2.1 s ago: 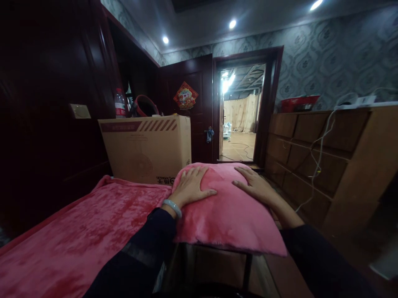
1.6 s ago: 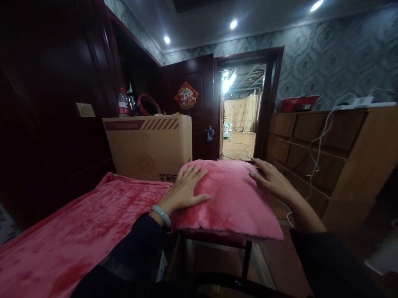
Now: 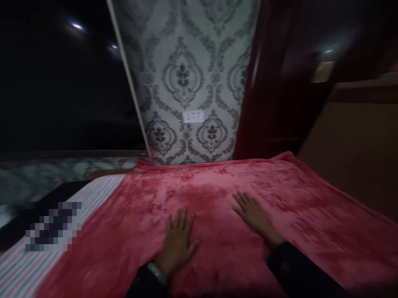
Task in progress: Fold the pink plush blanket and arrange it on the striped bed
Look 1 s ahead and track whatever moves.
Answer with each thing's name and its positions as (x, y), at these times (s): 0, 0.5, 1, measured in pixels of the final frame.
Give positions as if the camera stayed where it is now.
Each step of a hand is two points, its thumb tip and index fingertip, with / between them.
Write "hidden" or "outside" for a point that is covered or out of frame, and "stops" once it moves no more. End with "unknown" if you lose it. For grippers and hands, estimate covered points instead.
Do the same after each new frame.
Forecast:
left hand: (196, 240)/(192, 215) (143, 242)/(134, 227) (156, 202)/(153, 195)
right hand: (235, 207)/(233, 196) (236, 210)/(233, 199) (215, 200)/(212, 191)

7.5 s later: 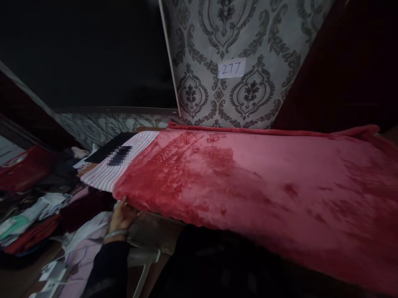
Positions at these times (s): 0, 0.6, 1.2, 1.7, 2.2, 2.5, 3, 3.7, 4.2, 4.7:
pink plush blanket: (249, 182) hidden hidden (244, 185) (239, 178) (235, 171) (239, 170) (236, 176) (236, 174) (238, 176)

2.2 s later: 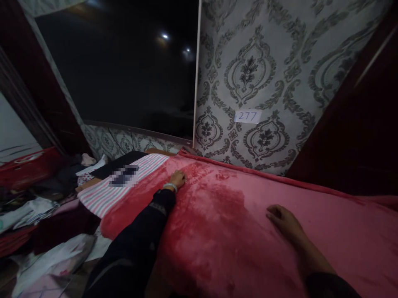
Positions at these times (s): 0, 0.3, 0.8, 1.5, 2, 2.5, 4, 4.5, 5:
pink plush blanket: (252, 232) (247, 220) (252, 222) (248, 227) (248, 225) (251, 229) (250, 232) (258, 230) (258, 222)
left hand: (190, 172)/(188, 168) (189, 171)/(188, 171) (183, 169)/(182, 171) (183, 168)/(184, 171) (184, 169)/(186, 173) (191, 188)/(192, 182) (185, 166)/(178, 165) (252, 218)/(253, 206) (240, 193)/(241, 192)
right hand: (268, 213)/(268, 211) (269, 211)/(268, 216) (280, 206)/(279, 210) (256, 208)/(251, 205) (271, 201)/(265, 200) (270, 206)/(267, 204) (283, 208)/(276, 208) (276, 213)/(273, 214) (381, 241)/(362, 224)

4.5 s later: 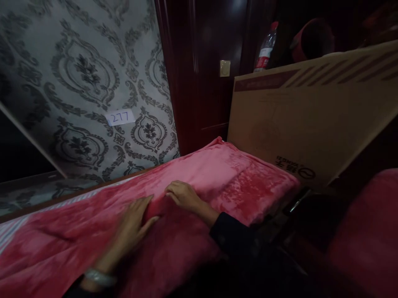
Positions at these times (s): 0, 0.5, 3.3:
pink plush blanket: (165, 215) (168, 207) (150, 173)
left hand: (151, 213)/(150, 202) (131, 201)/(135, 198) outside
right hand: (166, 194)/(165, 196) (216, 167)/(210, 164) (220, 80)/(231, 82)

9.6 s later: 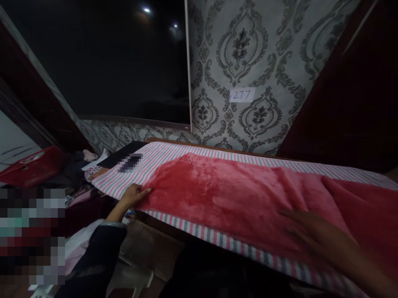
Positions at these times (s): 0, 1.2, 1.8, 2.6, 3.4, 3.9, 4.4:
pink plush blanket: (274, 203) (224, 184) (249, 195) (253, 200) (208, 191) (190, 178) (193, 186)
right hand: (285, 228)/(275, 216) (201, 133)/(200, 138) (199, 207)/(195, 198) (210, 221)/(205, 222) (181, 158)/(182, 154) (172, 138)/(173, 140) (174, 150)/(175, 153)

